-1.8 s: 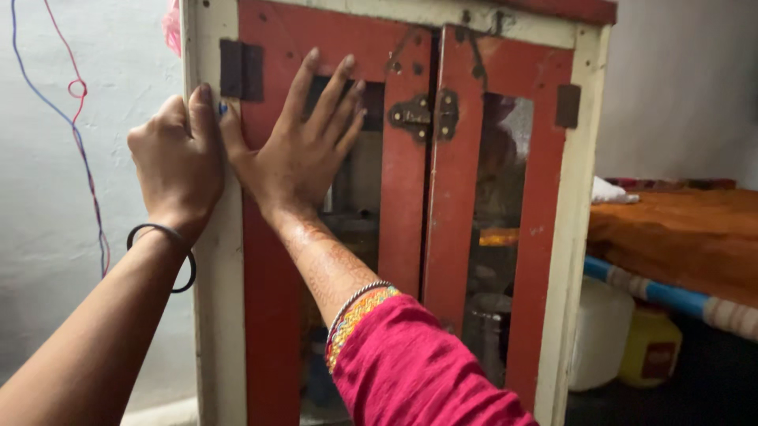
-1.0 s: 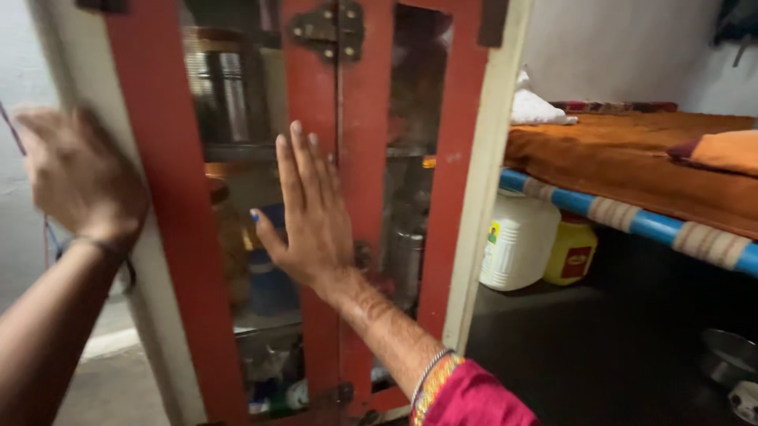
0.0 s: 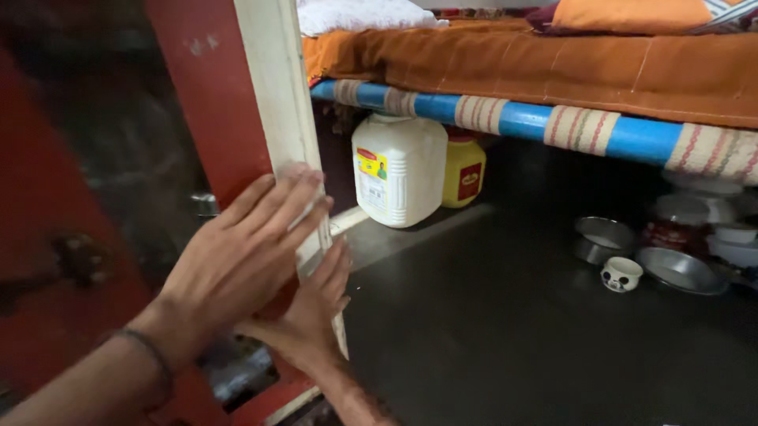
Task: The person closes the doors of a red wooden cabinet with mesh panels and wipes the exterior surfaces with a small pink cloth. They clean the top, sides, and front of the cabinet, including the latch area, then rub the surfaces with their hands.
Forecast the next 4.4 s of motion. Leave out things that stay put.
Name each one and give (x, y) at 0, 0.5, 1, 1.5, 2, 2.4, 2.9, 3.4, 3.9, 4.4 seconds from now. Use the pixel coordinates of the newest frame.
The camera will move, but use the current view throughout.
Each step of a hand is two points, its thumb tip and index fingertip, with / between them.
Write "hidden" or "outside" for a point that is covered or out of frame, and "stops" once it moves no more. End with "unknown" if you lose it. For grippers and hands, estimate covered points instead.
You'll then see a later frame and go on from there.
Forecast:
red and cream wooden cabinet: (77, 248) (211, 228) (199, 246) outside outside outside outside outside outside outside
left hand: (285, 252)/(323, 198) (344, 249)/(381, 209) (363, 240)/(364, 213) (218, 310)/(261, 239) unknown
right hand: (245, 330)/(331, 254) (280, 308)/(282, 262) (286, 303)/(291, 266) (240, 290)/(298, 213) outside outside outside outside outside (41, 334)/(107, 149)

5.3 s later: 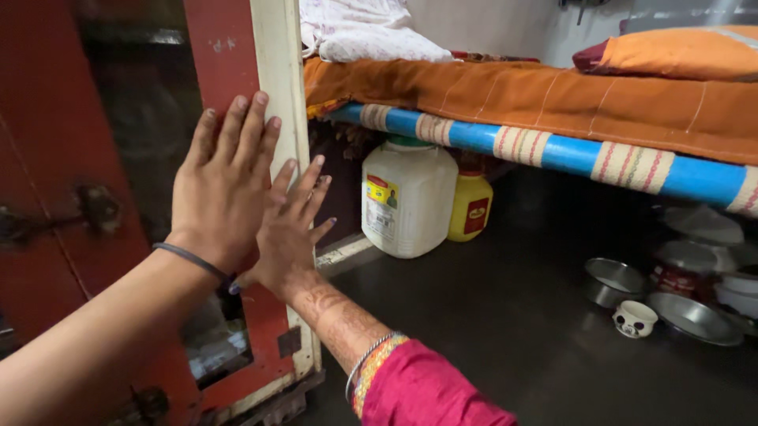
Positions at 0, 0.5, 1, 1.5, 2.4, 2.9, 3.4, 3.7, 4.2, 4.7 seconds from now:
red and cream wooden cabinet: (77, 207) (105, 205) (137, 195) (145, 186) (16, 174) (16, 174) outside outside outside outside
left hand: (262, 187)/(271, 116) (275, 174)/(288, 113) (284, 179)/(303, 115) (287, 172)/(307, 122) outside outside outside outside outside unknown
right hand: (229, 283)/(295, 166) (249, 280)/(303, 158) (266, 267)/(312, 152) (279, 264)/(329, 153) outside unknown

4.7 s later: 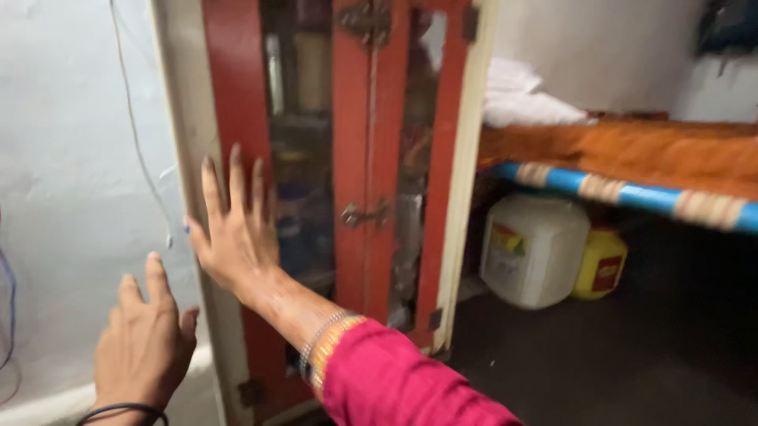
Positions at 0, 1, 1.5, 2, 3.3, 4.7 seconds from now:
red and cream wooden cabinet: (349, 201) (349, 201) (349, 201) (329, 186) (345, 194) (345, 194)
left hand: (196, 309)/(150, 253) (215, 25)/outside (205, 6)/outside (212, 13)/outside (142, 57)/(195, 19) (300, 223)/(302, 102)
right hand: (185, 221)/(208, 154) (309, 83)/outside (196, 20)/outside (203, 31)/outside (230, 77)/outside (319, 337)/(371, 158)

